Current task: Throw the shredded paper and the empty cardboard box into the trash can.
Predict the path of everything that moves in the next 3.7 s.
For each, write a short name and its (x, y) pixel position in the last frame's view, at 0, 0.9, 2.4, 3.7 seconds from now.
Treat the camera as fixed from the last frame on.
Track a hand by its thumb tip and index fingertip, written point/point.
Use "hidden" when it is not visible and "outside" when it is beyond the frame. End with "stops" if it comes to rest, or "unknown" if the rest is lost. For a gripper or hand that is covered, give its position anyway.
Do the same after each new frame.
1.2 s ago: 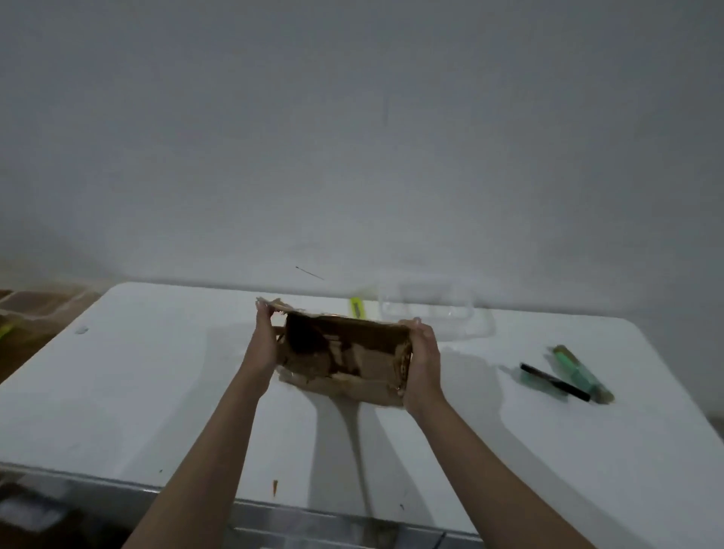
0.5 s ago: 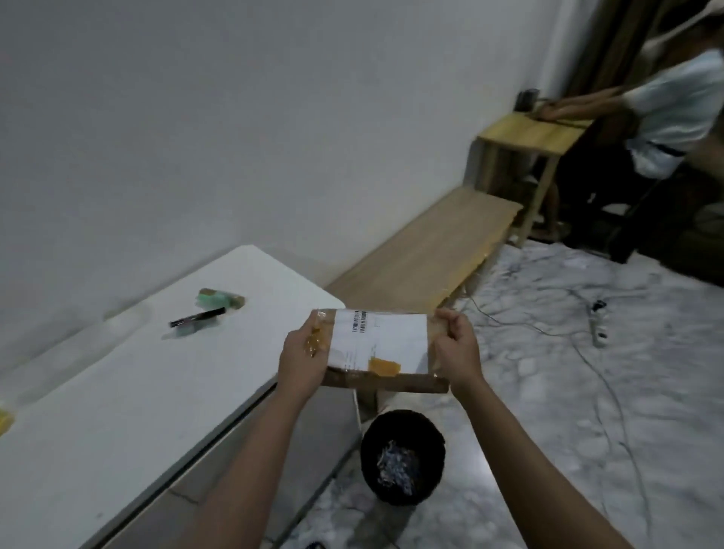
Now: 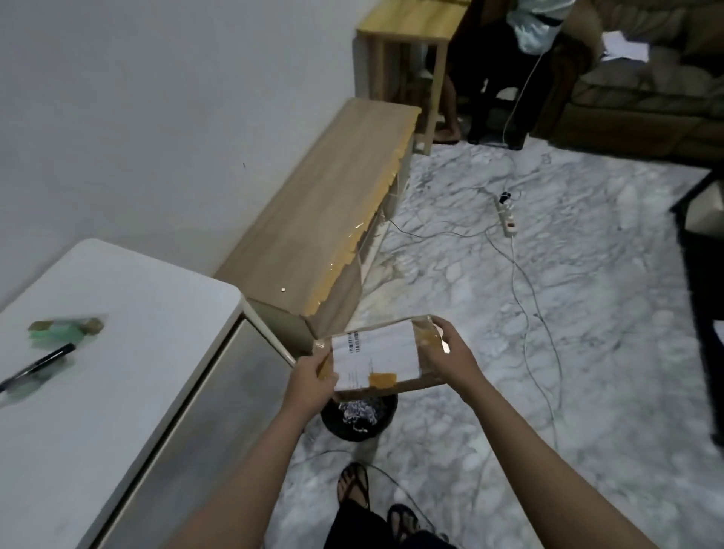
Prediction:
cardboard box with white label: (380, 358) (354, 385) hidden hidden
black pen and green packet: (52, 346) (52, 346) (52, 346) outside
left hand: (334, 375)/(328, 346) (344, 377)/(337, 376) outside outside
right hand: (422, 340)/(426, 317) (374, 360)/(383, 356) (15, 414)/(12, 337) outside

